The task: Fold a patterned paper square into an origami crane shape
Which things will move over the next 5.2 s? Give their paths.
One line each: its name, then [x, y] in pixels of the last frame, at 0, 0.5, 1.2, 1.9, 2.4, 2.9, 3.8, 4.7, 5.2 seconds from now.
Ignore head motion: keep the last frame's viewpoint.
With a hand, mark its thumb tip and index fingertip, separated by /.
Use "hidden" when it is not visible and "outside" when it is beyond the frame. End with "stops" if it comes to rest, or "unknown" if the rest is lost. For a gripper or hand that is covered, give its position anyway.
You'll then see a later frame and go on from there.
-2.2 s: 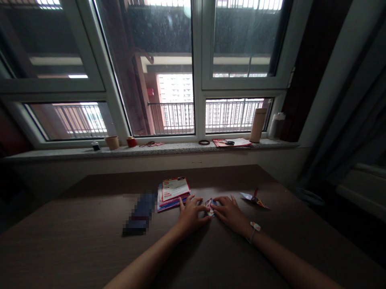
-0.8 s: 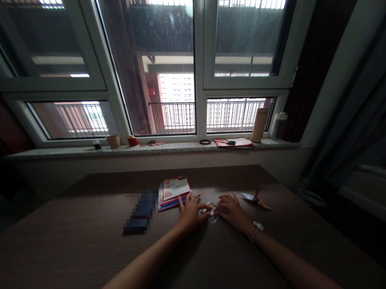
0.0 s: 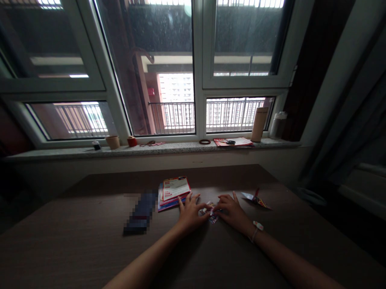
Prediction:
right hand: [214, 213]/[212, 213] [214, 213]/[212, 213] [214, 213]/[213, 213] [217, 210]/[212, 209] [216, 210]/[211, 204] stops

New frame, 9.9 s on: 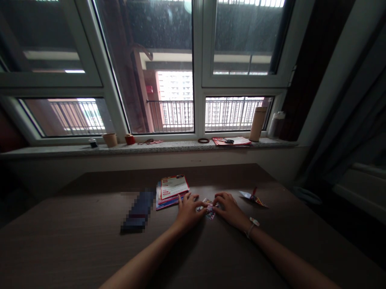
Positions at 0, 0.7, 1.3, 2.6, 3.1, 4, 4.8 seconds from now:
right hand: [213, 208]/[213, 206] [212, 205]/[213, 205] [212, 204]/[214, 206] [213, 201]/[216, 203] [215, 203]/[213, 201] [216, 204]/[213, 200] [218, 198]/[215, 196]

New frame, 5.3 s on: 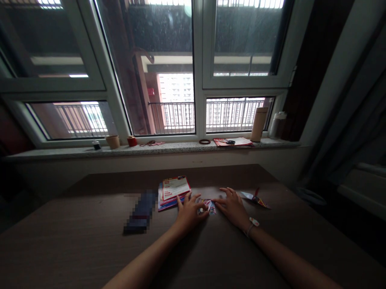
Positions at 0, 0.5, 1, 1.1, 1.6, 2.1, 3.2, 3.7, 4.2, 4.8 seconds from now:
right hand: [217, 203]/[213, 199] [217, 201]/[215, 197] [217, 206]/[212, 202] [216, 205]/[212, 201] [216, 207]/[211, 204] [215, 209]/[212, 209] [215, 207]/[214, 206] [214, 214]/[215, 206] [214, 209]/[215, 206] [216, 208]/[215, 206]

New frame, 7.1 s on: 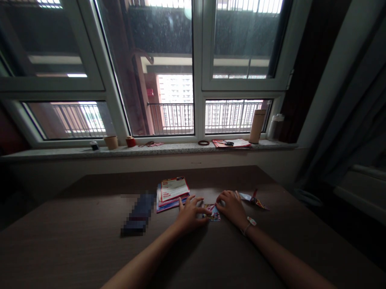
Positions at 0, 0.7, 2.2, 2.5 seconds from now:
right hand: [217, 203]/[218, 205] [216, 202]/[217, 203] [213, 215]/[213, 203] [213, 217]/[213, 203]

